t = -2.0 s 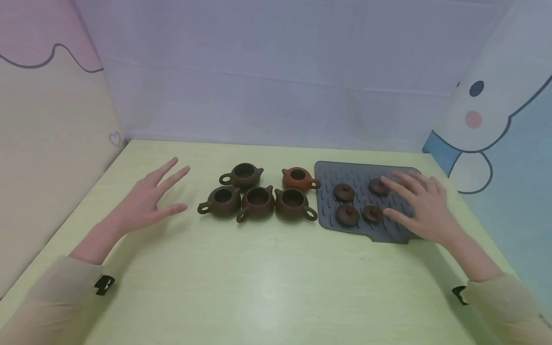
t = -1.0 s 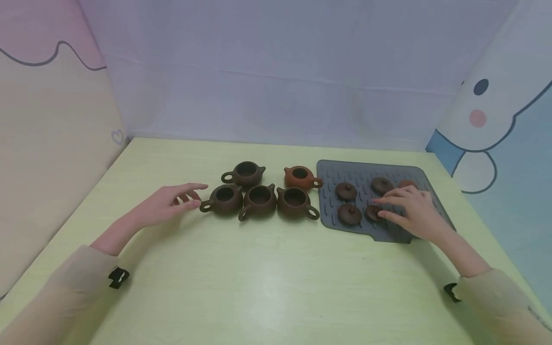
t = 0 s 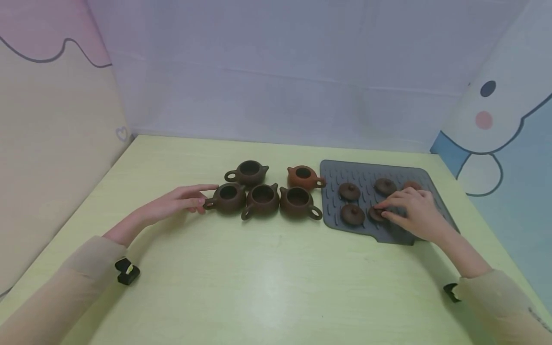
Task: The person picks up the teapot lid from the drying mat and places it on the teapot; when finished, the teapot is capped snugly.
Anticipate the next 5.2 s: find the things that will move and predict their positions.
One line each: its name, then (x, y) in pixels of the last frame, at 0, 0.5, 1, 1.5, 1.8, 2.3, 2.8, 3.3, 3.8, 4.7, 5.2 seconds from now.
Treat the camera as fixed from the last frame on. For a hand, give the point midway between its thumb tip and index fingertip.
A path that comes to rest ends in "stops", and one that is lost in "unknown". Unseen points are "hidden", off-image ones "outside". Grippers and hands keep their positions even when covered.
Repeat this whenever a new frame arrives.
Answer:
small dark brown teapot lid: (378, 213) (375, 205) (359, 196) (319, 190) (297, 189) (270, 189) (251, 187) (232, 187) (225, 190) (223, 195) (223, 195)
right hand: (379, 212) (377, 205) (361, 194) (321, 188) (298, 187) (270, 186) (252, 184) (231, 183) (224, 186) (222, 190) (222, 193)

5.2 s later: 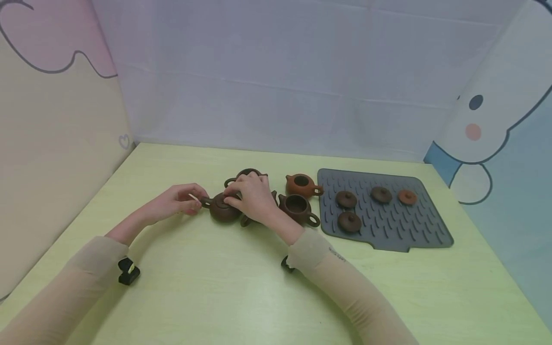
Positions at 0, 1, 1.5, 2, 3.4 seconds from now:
left hand: (202, 202) (219, 188) (235, 196) (247, 201) (248, 204)
right hand: (222, 198) (257, 191) (288, 190) (320, 195) (350, 218)

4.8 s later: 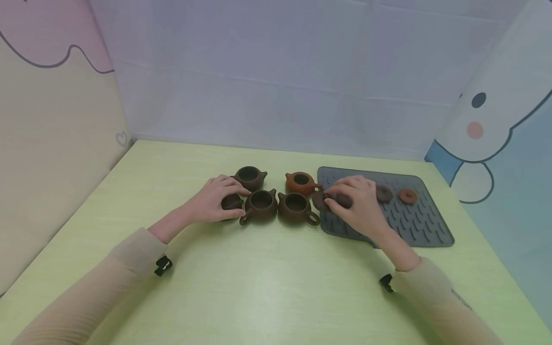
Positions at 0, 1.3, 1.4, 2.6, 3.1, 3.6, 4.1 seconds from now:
dark brown teapot lid: (322, 200) (268, 195) (266, 196) (259, 200) (259, 200) (260, 200) (265, 199)
right hand: (325, 198) (268, 191) (267, 191) (259, 196) (259, 196) (259, 196) (268, 189)

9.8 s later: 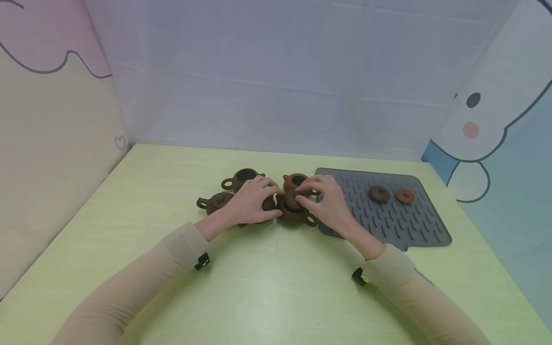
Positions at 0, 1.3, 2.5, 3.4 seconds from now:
left hand: (282, 204) (282, 204) (259, 182) (235, 174)
right hand: (295, 195) (293, 201) (316, 192) (342, 186)

